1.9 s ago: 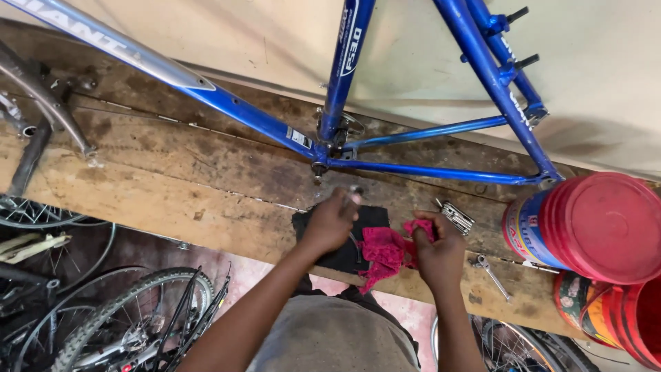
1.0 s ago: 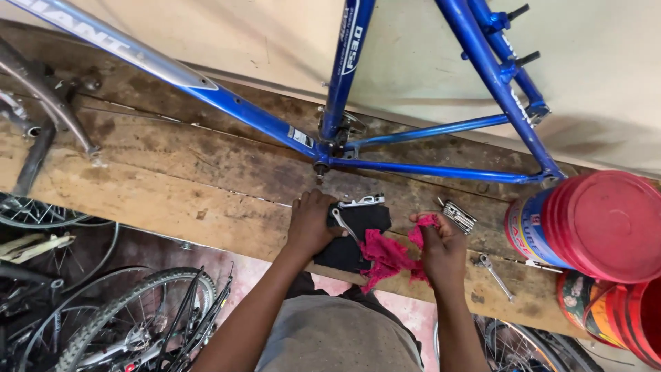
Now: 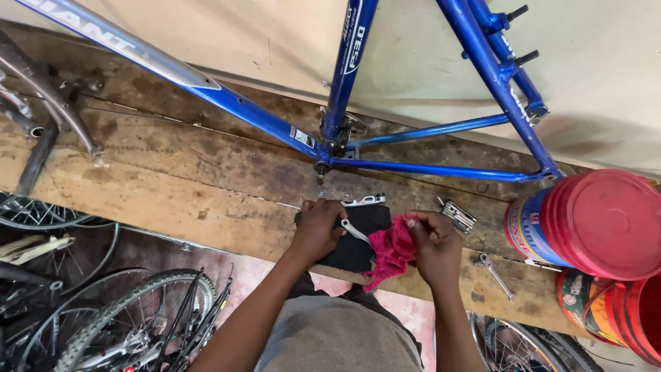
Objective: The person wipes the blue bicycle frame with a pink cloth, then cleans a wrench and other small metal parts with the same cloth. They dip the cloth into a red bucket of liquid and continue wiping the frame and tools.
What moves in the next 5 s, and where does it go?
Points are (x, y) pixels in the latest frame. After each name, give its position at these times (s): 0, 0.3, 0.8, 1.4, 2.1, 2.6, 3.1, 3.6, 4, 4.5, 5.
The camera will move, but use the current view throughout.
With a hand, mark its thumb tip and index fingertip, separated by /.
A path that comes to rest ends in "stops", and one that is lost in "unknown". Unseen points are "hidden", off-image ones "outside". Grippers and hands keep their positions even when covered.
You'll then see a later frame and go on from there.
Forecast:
pink cloth: (390, 250) (398, 241) (385, 243) (413, 229) (400, 211) (409, 215) (406, 229) (407, 234) (406, 232) (422, 229) (415, 230)
silver brake arm: (354, 231) (366, 231) (375, 222) (415, 231) (391, 238) (402, 252) (407, 252) (412, 251) (404, 246) (437, 234) (441, 219)
left hand: (343, 233)/(343, 220) (366, 234)/(364, 211) (377, 222)/(382, 200) (390, 242)/(397, 244) (393, 202)/(393, 186) (402, 219)/(396, 213) (399, 240)/(399, 229) (391, 223)/(386, 225) (400, 236)/(394, 227) (403, 231)/(414, 213) (409, 212)/(406, 212)
right hand: (413, 221)/(408, 213) (417, 209)/(420, 199) (393, 227)/(388, 224) (416, 213)/(415, 203) (400, 210)/(400, 197) (414, 208)/(411, 211) (421, 222)/(411, 206) (417, 236)/(419, 231) (410, 228)/(413, 231) (433, 227)/(445, 220) (408, 238)/(426, 235)

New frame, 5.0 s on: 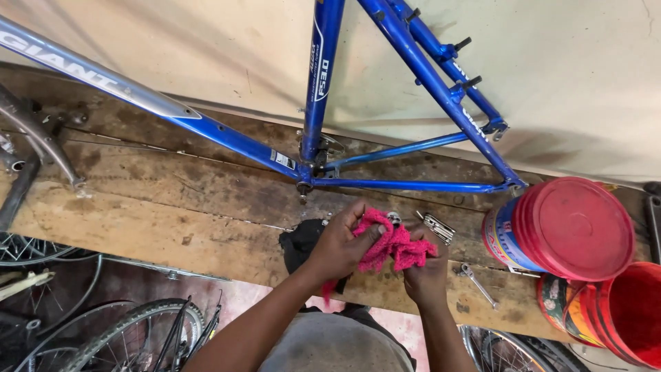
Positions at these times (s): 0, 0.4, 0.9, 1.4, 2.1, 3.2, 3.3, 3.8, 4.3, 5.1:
pink cloth: (393, 242) (398, 240) (398, 230) (397, 232) (392, 226) (398, 224) (399, 228) (399, 229) (405, 232) (386, 249)
silver brake arm: (389, 224) (384, 221) (384, 215) (387, 219) (369, 204) (376, 204) (378, 204) (389, 211) (397, 215) (378, 216)
left hand: (384, 225)/(382, 225) (380, 236)/(381, 228) (373, 216)/(392, 217) (376, 238)/(392, 219) (375, 214)/(387, 202) (374, 216)/(384, 222) (368, 214)/(380, 225) (375, 219)/(398, 216) (369, 248)/(400, 231) (382, 219)/(387, 211)
right hand: (387, 250)/(404, 246) (399, 244)/(407, 230) (416, 243)/(406, 248) (395, 230)/(407, 219) (402, 246)/(396, 241) (426, 241)/(411, 232) (428, 234)/(424, 209) (420, 223)/(419, 233) (443, 232)/(438, 230) (380, 229)/(392, 232)

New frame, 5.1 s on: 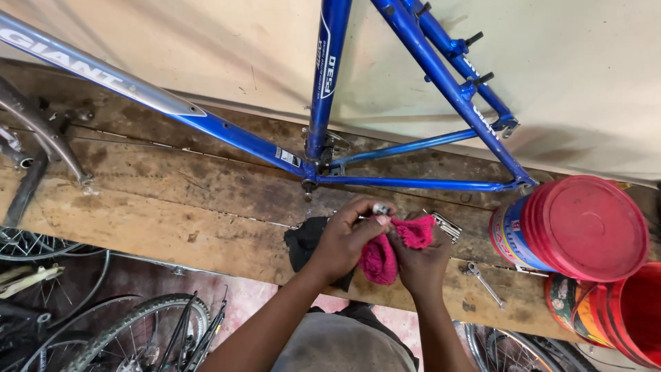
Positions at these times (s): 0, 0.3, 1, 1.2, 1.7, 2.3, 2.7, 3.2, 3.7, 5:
pink cloth: (390, 248) (407, 238) (385, 192) (365, 208) (376, 234) (352, 266) (359, 244) (384, 243) (385, 244) (413, 207)
silver brake arm: (382, 216) (349, 207) (358, 190) (339, 176) (333, 195) (349, 199) (354, 199) (354, 195) (340, 183) (376, 225)
left hand: (386, 219)/(391, 210) (332, 188)/(348, 180) (365, 195)/(380, 184) (328, 177)/(356, 170) (307, 166)/(341, 163) (373, 193)/(381, 215) (349, 181)/(384, 179) (340, 180)/(376, 168) (328, 166)/(358, 158) (379, 233)/(375, 193)
right hand: (384, 229)/(396, 231) (448, 224)/(441, 228) (384, 199)/(372, 195) (359, 225)/(352, 235) (398, 226)/(391, 215) (366, 219)/(346, 227) (368, 227)/(364, 215) (412, 239)/(386, 213) (412, 230)/(409, 250) (446, 200)/(434, 197)

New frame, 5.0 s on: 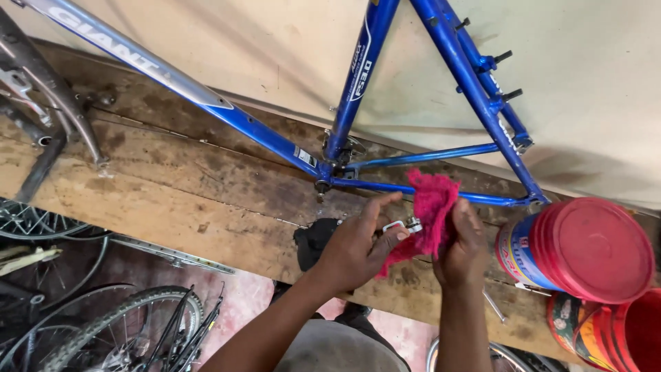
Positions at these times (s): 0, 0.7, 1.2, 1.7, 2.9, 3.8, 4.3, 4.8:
pink cloth: (428, 215) (409, 247) (436, 241) (429, 239) (420, 242) (418, 244) (389, 251) (377, 259)
silver brake arm: (398, 226) (407, 246) (396, 246) (385, 228) (398, 221) (374, 208) (359, 211) (364, 210)
left hand: (400, 235)/(399, 196) (415, 258)/(417, 232) (413, 257)/(407, 236) (393, 232)/(388, 226) (402, 232)/(385, 224) (398, 220)/(393, 204) (384, 206)/(375, 231) (383, 210)/(385, 202)
right hand: (461, 210)/(449, 206) (430, 216)/(415, 216) (483, 219)/(468, 221) (458, 220)/(466, 206) (436, 236)/(457, 228) (448, 233)/(448, 213) (397, 238)/(397, 253) (385, 237)/(383, 232)

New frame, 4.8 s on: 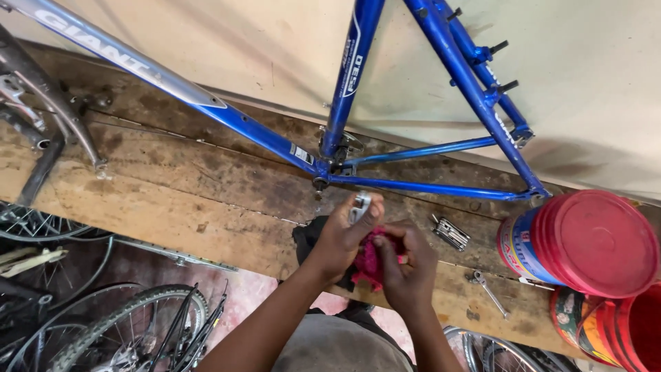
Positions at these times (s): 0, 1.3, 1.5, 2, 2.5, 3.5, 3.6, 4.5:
pink cloth: (372, 258) (396, 257) (393, 257) (389, 263) (381, 264) (394, 252) (387, 260) (384, 262)
silver brake arm: (358, 209) (382, 223) (383, 223) (390, 219) (385, 216) (385, 213) (382, 217) (383, 220)
left hand: (378, 209)/(381, 200) (381, 211)/(390, 215) (383, 212)/(392, 216) (393, 219)/(398, 218) (387, 215)/(392, 214) (396, 217)/(395, 205) (392, 217)/(396, 206) (390, 221)/(398, 209)
right hand: (380, 236)/(378, 231) (403, 225)/(407, 221) (401, 220)/(403, 217) (407, 224)/(407, 231) (394, 226)/(399, 225) (406, 216)/(410, 211) (402, 221)/(407, 220) (403, 228)/(408, 224)

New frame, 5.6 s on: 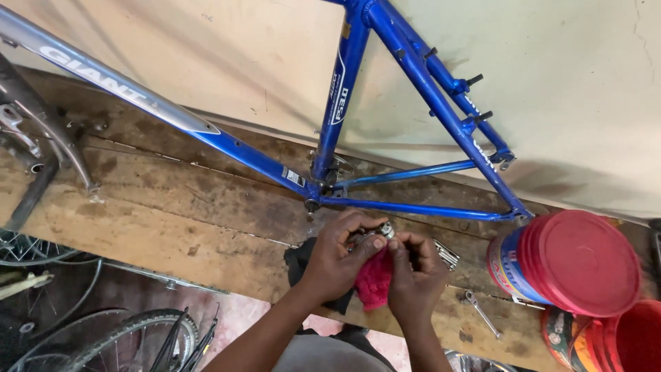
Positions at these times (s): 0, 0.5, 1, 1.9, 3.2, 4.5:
pink cloth: (375, 277) (374, 283) (382, 285) (384, 285) (388, 286) (424, 286)
silver brake arm: (375, 234) (379, 237) (390, 250) (395, 251) (373, 225) (355, 258)
left hand: (381, 237)/(387, 222) (381, 237)/(392, 223) (391, 252)/(407, 232) (398, 254)/(411, 238) (373, 228)/(387, 213) (350, 265)/(353, 261)
right hand: (397, 241)/(397, 237) (393, 246)/(396, 245) (410, 250)/(404, 251) (409, 260)/(414, 256) (421, 254)/(416, 274) (494, 265)/(494, 265)

